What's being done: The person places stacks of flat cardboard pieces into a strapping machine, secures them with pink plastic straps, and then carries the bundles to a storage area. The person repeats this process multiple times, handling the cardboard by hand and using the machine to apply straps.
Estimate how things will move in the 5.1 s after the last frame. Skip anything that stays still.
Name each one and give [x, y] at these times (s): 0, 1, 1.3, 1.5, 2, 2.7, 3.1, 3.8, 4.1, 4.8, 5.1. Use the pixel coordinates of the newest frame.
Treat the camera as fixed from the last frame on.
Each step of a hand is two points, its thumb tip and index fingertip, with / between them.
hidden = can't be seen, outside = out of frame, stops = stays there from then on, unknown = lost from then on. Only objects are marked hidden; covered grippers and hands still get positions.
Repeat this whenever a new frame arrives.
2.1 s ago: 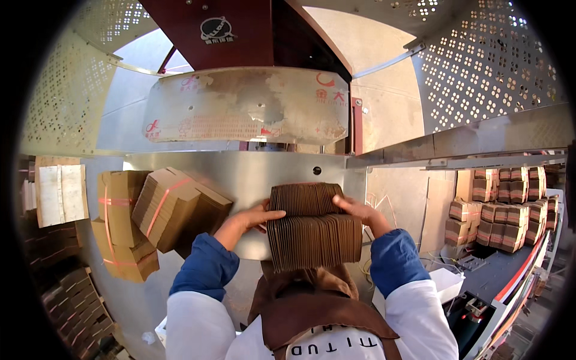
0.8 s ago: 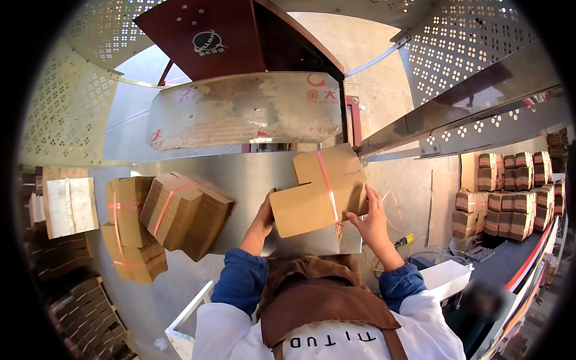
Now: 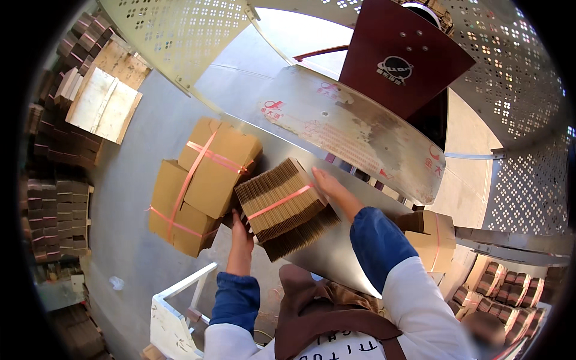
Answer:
strapped stack of flat cardboard: [427, 239] [415, 239] [407, 244] [404, 247] [400, 247] [393, 247] [405, 207] [415, 212] [429, 211] stops
strapped stack of flat cardboard: [284, 207] [327, 214] [332, 207] [339, 209] [356, 218] [349, 213] [364, 171] [375, 172] [379, 174] stops
left hand: [235, 210]/[249, 206] [315, 198]/[306, 187] [320, 184]/[312, 180] [331, 186]/[323, 180] [354, 197]/[341, 185] [331, 209]/[326, 207] [348, 162]/[341, 163] [365, 162]/[354, 163] [368, 162]/[355, 164] [353, 154]/[356, 160] [355, 155]/[355, 159]
right hand: [314, 170]/[315, 172] [429, 235]/[451, 223] [429, 258]/[437, 251] [425, 261]/[435, 254] [423, 262]/[432, 257] [419, 270]/[419, 270] [432, 231]/[427, 238] [434, 241]/[436, 248] [443, 197]/[451, 190] [411, 201]/[417, 188] [409, 201]/[415, 187]

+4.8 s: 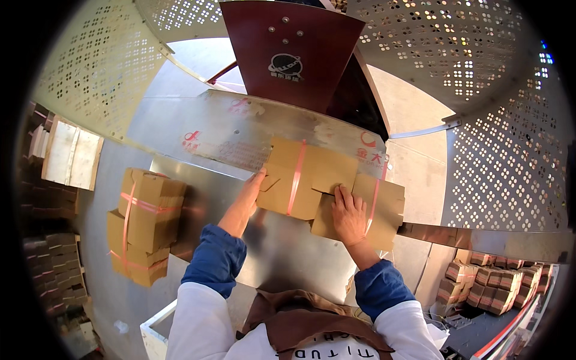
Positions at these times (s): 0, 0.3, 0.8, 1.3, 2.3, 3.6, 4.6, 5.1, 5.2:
strapped stack of flat cardboard: [364, 211] [366, 210] [365, 210] [367, 209] [370, 205] [367, 209] [352, 210] stops
strapped stack of flat cardboard: [303, 178] [305, 177] [305, 177] [304, 177] [307, 173] [331, 267] stops
cross-strapped double cardboard bundle: [144, 226] [144, 226] [144, 226] [144, 226] [144, 226] [144, 226] [149, 222] [178, 218] [200, 216]
left hand: [263, 168]/[273, 171] [265, 168]/[272, 171] [268, 169]/[271, 174] [267, 169]/[270, 172] [262, 150]/[265, 162] [300, 226]/[303, 228] [129, 223]/[116, 209] [146, 222]/[156, 216] [166, 220]/[176, 214]
right hand: [336, 205]/[339, 189] [334, 205]/[337, 189] [332, 205]/[337, 189] [330, 206]/[336, 188] [333, 206]/[339, 191] [377, 255]/[381, 247] [250, 272]/[259, 254] [191, 241]/[205, 227] [216, 240]/[233, 227]

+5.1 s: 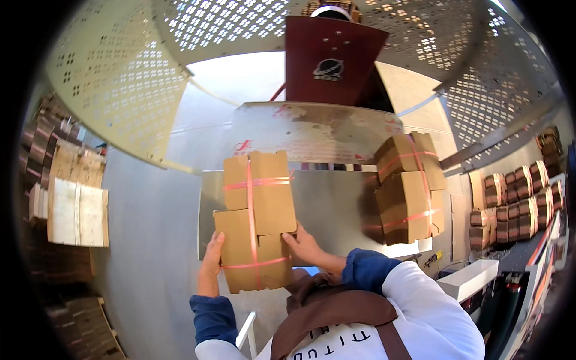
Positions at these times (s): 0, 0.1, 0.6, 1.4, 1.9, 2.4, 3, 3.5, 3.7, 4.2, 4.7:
strapped stack of flat cardboard: [409, 160] [409, 160] [419, 158] [406, 163] [405, 164] [405, 164] [406, 164] [401, 164] [406, 161] [404, 159] [310, 195]
strapped stack of flat cardboard: [408, 208] [408, 208] [413, 208] [405, 219] [403, 220] [403, 222] [402, 222] [399, 222] [407, 217] [407, 214] [368, 166]
cross-strapped double cardboard bundle: [256, 221] [282, 211] [348, 191] [353, 192] [352, 191] [352, 188] [349, 189] [349, 187] [352, 186] [347, 191] [370, 241]
left hand: [223, 234]/[229, 228] [250, 223]/[254, 218] [328, 195]/[324, 193] [335, 167]/[336, 165] [336, 162]/[337, 161] [339, 161]/[340, 162] [335, 162]/[336, 162] [339, 159]/[341, 160] [340, 159]/[342, 160] [325, 171]/[329, 174] [379, 294]/[378, 284]
right hand: [286, 234]/[293, 219] [313, 223]/[321, 209] [430, 201]/[431, 191] [433, 184]/[424, 188] [431, 186]/[423, 190] [430, 187]/[423, 191] [430, 186]/[423, 190] [426, 187]/[420, 190] [425, 188]/[419, 190] [427, 180]/[420, 184] [341, 153]/[343, 128]

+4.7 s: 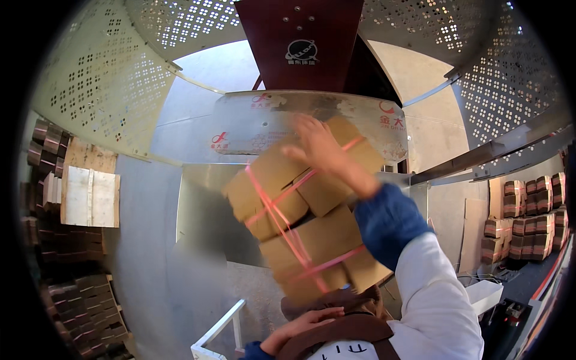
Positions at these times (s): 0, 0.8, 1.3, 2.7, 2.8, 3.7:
strapped stack of flat cardboard: [267, 195] [288, 232] [317, 223] [316, 222] [316, 221] [303, 224]
strapped stack of flat cardboard: [335, 165] [303, 158] [330, 154] [332, 154] [332, 153] [322, 153]
cross-strapped double cardboard bundle: [326, 255] [368, 203] [399, 193] [398, 192] [398, 192] [383, 196]
left hand: [330, 315]/[335, 302] [262, 200]/[259, 193] [298, 159]/[291, 159] [305, 158]/[298, 155] [305, 158]/[298, 155] [269, 157]/[275, 162]
right hand: [294, 151]/[301, 120] [401, 194]/[401, 190] [424, 189]/[420, 196] [426, 193]/[424, 198] [426, 193]/[424, 198] [428, 194]/[414, 198]

